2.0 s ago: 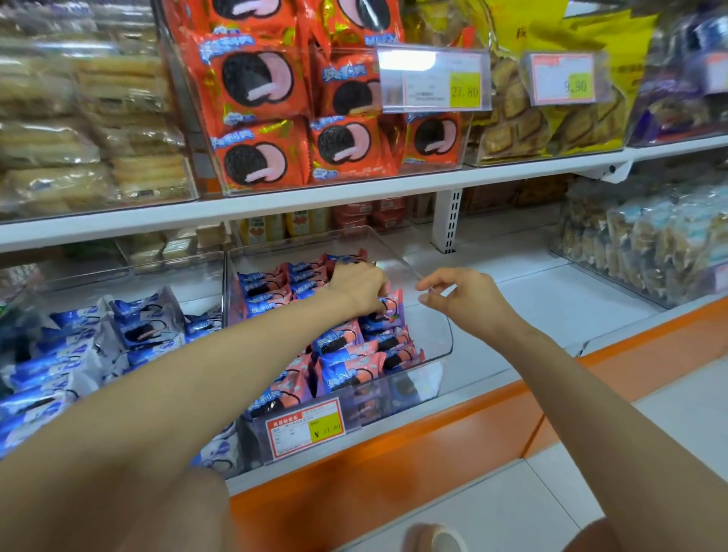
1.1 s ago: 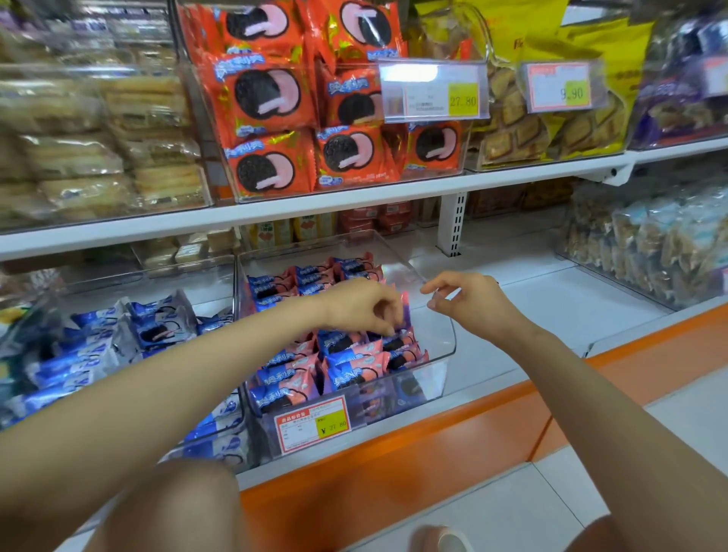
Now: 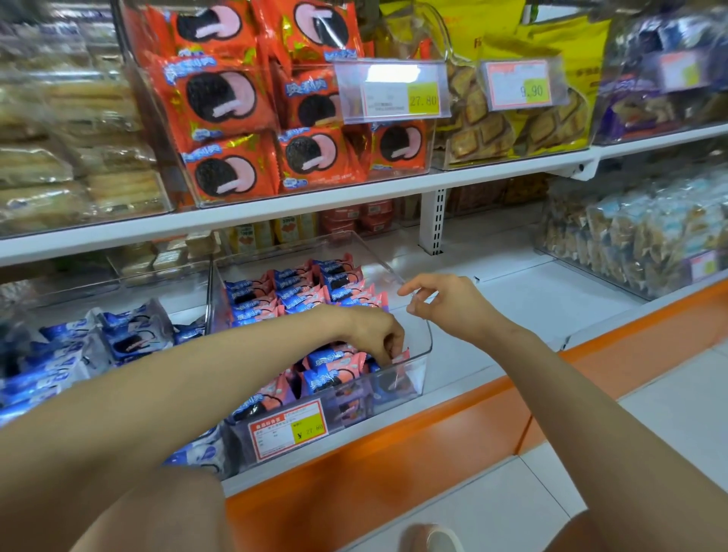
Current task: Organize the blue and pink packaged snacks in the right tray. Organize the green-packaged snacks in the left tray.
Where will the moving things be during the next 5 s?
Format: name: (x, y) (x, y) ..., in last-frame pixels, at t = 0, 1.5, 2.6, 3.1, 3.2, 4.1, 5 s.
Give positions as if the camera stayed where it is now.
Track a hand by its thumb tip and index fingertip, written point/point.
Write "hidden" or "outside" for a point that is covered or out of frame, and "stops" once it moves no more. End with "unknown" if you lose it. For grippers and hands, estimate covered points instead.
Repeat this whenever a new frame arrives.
left hand: (389, 362)/(395, 353) (312, 375)/(302, 356) (300, 344)/(326, 331) (297, 341)/(330, 340) (297, 341)/(332, 339) (6, 378)/(29, 361) outside
right hand: (406, 305)/(398, 295) (345, 369)/(339, 355) (347, 341)/(348, 344) (348, 340)/(349, 343) (348, 339)/(349, 344) (162, 329)/(163, 338) outside

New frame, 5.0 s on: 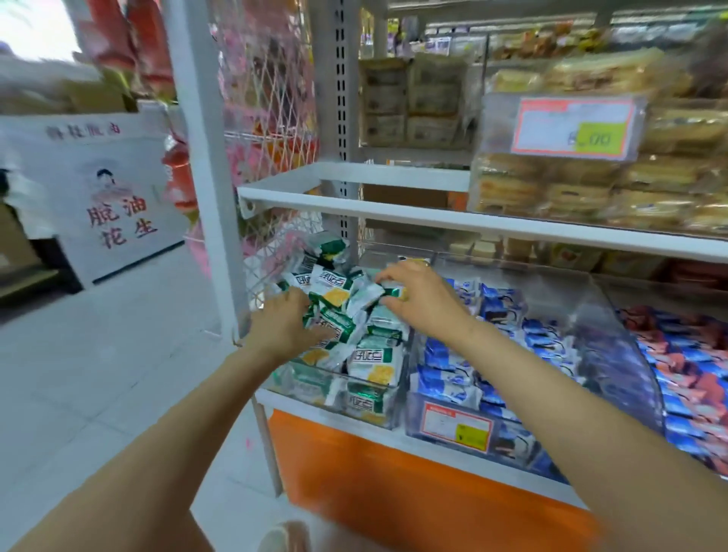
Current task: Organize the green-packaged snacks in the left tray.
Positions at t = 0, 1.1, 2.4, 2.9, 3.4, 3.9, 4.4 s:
green and white cracker packet: (331, 287) (365, 282) (349, 285) (395, 297) (393, 298) (381, 301) (396, 302)
green and white cracker packet: hidden hidden (369, 260) (387, 257) (390, 267) (387, 266) (385, 274)
left hand: (331, 329)/(304, 306) (354, 266)/(337, 269) (338, 280)/(337, 267) (386, 306)/(392, 292) (372, 296)/(385, 280) (362, 302)/(360, 281) (393, 312)/(383, 293)
right hand: (379, 295)/(373, 275) (375, 263)/(369, 240) (381, 263)/(360, 261) (387, 272)/(391, 251) (402, 269)/(401, 250) (397, 275)/(396, 261) (386, 257)/(384, 243)

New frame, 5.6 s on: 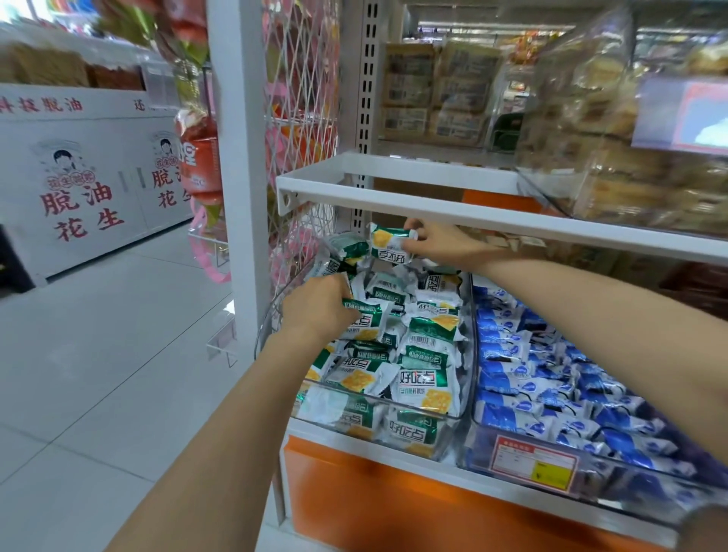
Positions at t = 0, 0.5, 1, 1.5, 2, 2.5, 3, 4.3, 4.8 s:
green and white cracker packet: (390, 244) (396, 260) (389, 265) (393, 268) stops
green and white cracker packet: (364, 319) (358, 313) (355, 311) (357, 283) (369, 266) (443, 289) (445, 310) stops
green and white cracker packet: (349, 247) (349, 247) (349, 247) (349, 247) (349, 247) (349, 247) (355, 247) (379, 250) (379, 250)
left hand: (356, 306)/(344, 292) (354, 300)/(338, 290) (354, 298)/(339, 285) (357, 271)/(337, 260) (367, 263)/(347, 254) (423, 284)/(423, 277) (317, 253)/(319, 242) (368, 381)/(369, 361) (358, 383)/(366, 352)
right hand: (395, 243)/(400, 239) (409, 261)/(405, 251) (387, 285)/(380, 255) (419, 268)/(406, 266) (413, 246)/(409, 245) (453, 285)/(441, 274) (449, 289)/(436, 280) (425, 309)/(421, 281) (440, 304)/(441, 293)

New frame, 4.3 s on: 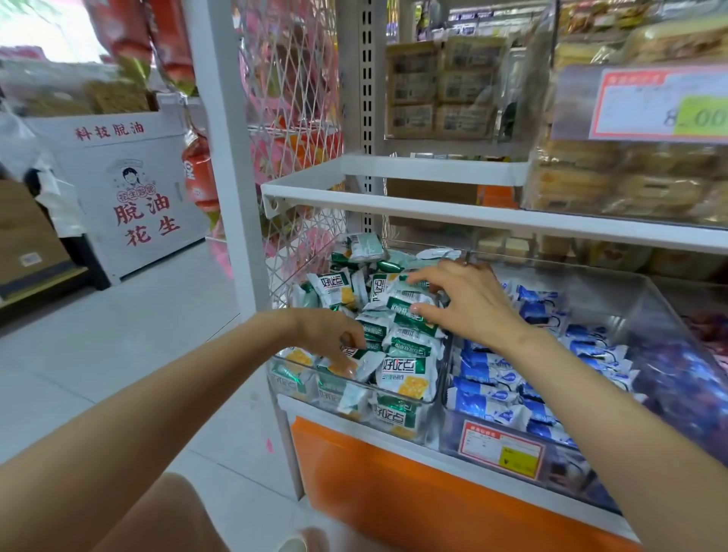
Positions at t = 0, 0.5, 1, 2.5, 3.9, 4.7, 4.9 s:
green and white cracker packet: (373, 330) (373, 330) (364, 339) (377, 340) (365, 307) (375, 345) (372, 350)
green and white cracker packet: (296, 356) (296, 356) (296, 356) (296, 356) (296, 356) (319, 331) (301, 343)
left hand: (354, 368)/(360, 350) (347, 370)/(360, 342) (361, 353)/(375, 320) (370, 334)/(372, 316) (350, 305)/(353, 290) (330, 333)/(337, 311) (297, 340)/(309, 311)
right hand: (406, 301)/(405, 275) (424, 297)/(427, 287) (425, 297)/(425, 286) (434, 282)/(427, 281) (427, 273)/(415, 275) (387, 361)/(394, 341) (377, 369)/(392, 345)

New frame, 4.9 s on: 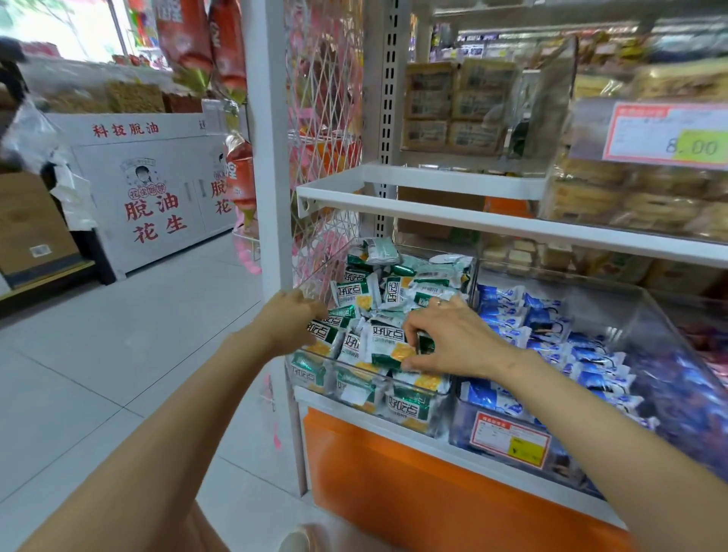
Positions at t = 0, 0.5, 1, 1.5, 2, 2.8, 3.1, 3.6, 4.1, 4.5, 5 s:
green and white cracker packet: (389, 345) (421, 350) (420, 348) (425, 343) stops
green and white cracker packet: (380, 250) (380, 250) (380, 250) (380, 250) (380, 250) (429, 230) (444, 259) (446, 259) (452, 254) stops
green and white cracker packet: (355, 295) (355, 295) (355, 295) (355, 295) (355, 295) (355, 295) (355, 295) (355, 295) (355, 295) (350, 277) (345, 289)
green and white cracker packet: (323, 336) (324, 323) (327, 322) (331, 322) (335, 321) (329, 321) (342, 317) (342, 319) (333, 323) (321, 323) (321, 323)
left hand: (317, 334)/(328, 307) (316, 312)/(317, 285) (374, 292)/(356, 280) (379, 315)/(357, 323) (345, 308)/(338, 299) (344, 298)/(348, 289) (344, 312)/(350, 291) (340, 317)/(345, 295) (327, 328)/(326, 312) (315, 321)/(315, 311) (312, 326)/(309, 315)
right hand: (395, 362)/(409, 340) (415, 361)/(410, 326) (414, 339)/(420, 329) (438, 301)/(425, 272) (390, 262)/(388, 239) (419, 246)/(421, 229) (442, 273)/(435, 261) (434, 266)/(426, 245) (356, 285)/(354, 270) (346, 278)/(361, 264) (344, 292)/(352, 272)

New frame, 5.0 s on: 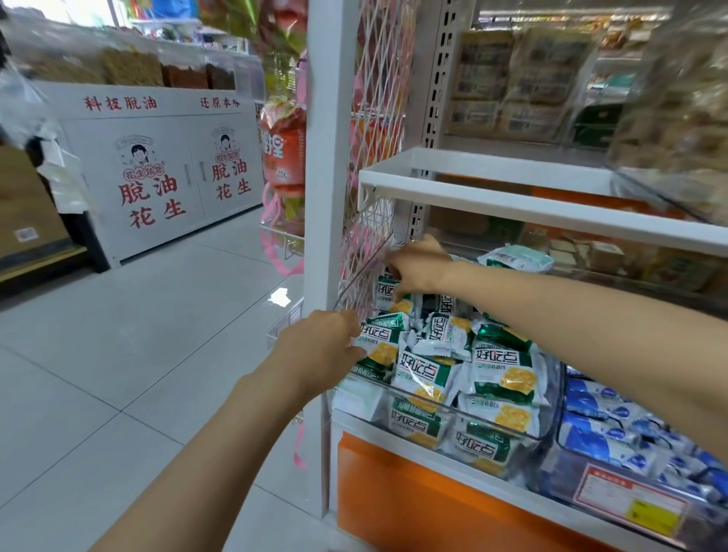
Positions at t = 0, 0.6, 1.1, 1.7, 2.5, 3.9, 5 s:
green and white cracker packet: (392, 295) (390, 306) (389, 307) (401, 307) stops
green and white cracker packet: hidden (391, 283) (391, 283) (396, 286) (403, 291) (490, 269) (489, 277)
left hand: (364, 343)/(357, 328) (359, 334)/(358, 326) (374, 353)/(382, 315) (376, 319)/(390, 289) (375, 347)/(381, 323) unknown
right hand: (386, 297)/(395, 273) (396, 302)/(409, 300) (400, 298)/(408, 283) (399, 316)/(400, 311) (412, 286)/(425, 283) (508, 274)/(529, 274) (508, 279)/(531, 278)

